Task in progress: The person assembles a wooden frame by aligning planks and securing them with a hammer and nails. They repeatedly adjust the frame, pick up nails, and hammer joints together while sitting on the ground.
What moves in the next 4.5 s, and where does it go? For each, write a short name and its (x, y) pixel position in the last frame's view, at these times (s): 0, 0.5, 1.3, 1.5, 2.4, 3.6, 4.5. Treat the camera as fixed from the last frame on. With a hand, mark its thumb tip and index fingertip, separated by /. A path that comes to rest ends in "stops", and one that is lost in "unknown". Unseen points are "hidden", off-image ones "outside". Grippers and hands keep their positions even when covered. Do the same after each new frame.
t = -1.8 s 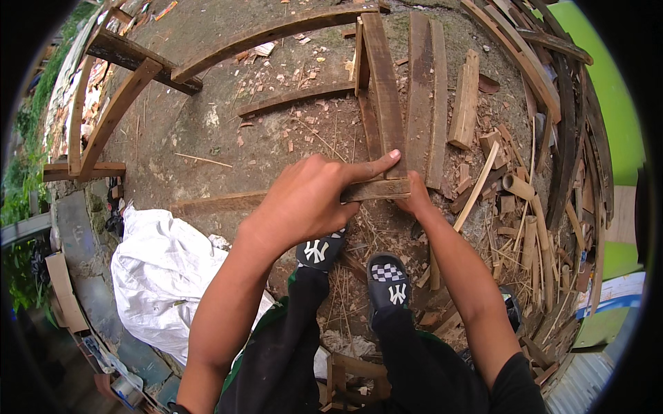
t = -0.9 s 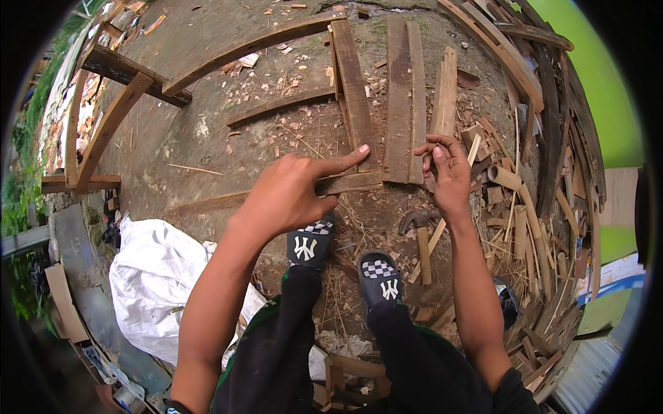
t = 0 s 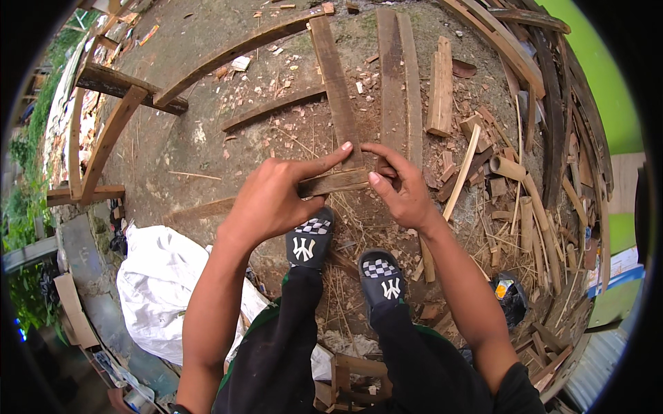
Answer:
right hand: (369, 180)/(363, 154) (351, 192)/(354, 167) (358, 187)/(359, 163) (354, 188)/(352, 166) (353, 188)/(352, 163) (442, 158)/(431, 134) (371, 175)/(372, 168)

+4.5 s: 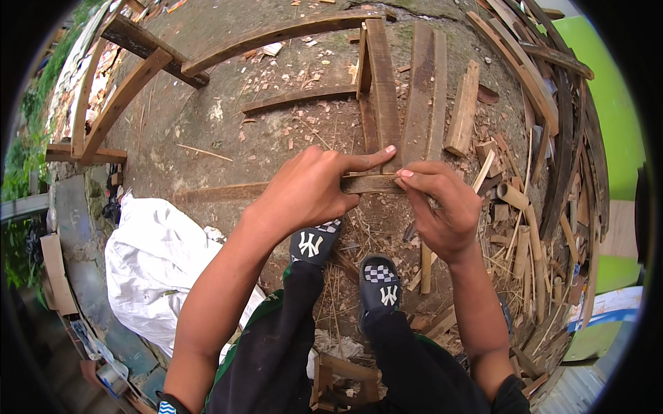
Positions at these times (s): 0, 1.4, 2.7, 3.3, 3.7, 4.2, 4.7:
long narrow wooden plank: (253, 190) (257, 191) (287, 191) stops
claw hammer with wooden handle: (426, 259) (426, 259) (426, 259) (425, 237) (445, 228) (466, 218) (482, 223)
left hand: (345, 197)/(393, 151) (347, 197)/(392, 153) (392, 187)/(394, 176) stops
right hand: (402, 182)/(408, 176) (407, 187)/(404, 178) (422, 181)/(420, 163) (419, 245)/(434, 241) (440, 241)/(441, 239) (464, 239)/(466, 208) (469, 241)/(469, 214)

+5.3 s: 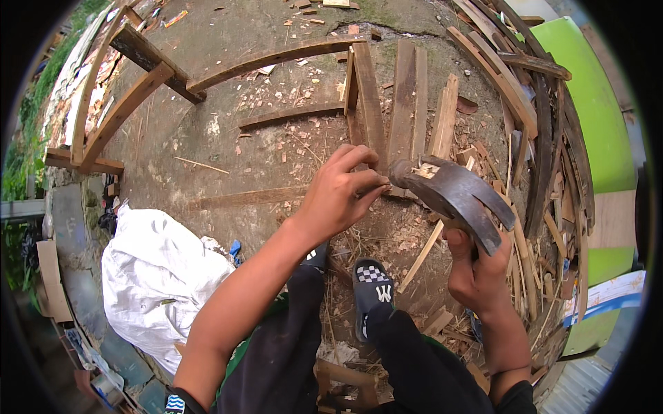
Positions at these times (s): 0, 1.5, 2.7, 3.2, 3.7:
claw hammer with wooden handle: (454, 203) (444, 203) (449, 207) (429, 196) (433, 198)
right hand: (447, 232)/(445, 198) (441, 231)/(447, 201) (449, 228)/(439, 183) (444, 233)/(430, 186) (440, 227)/(435, 194)

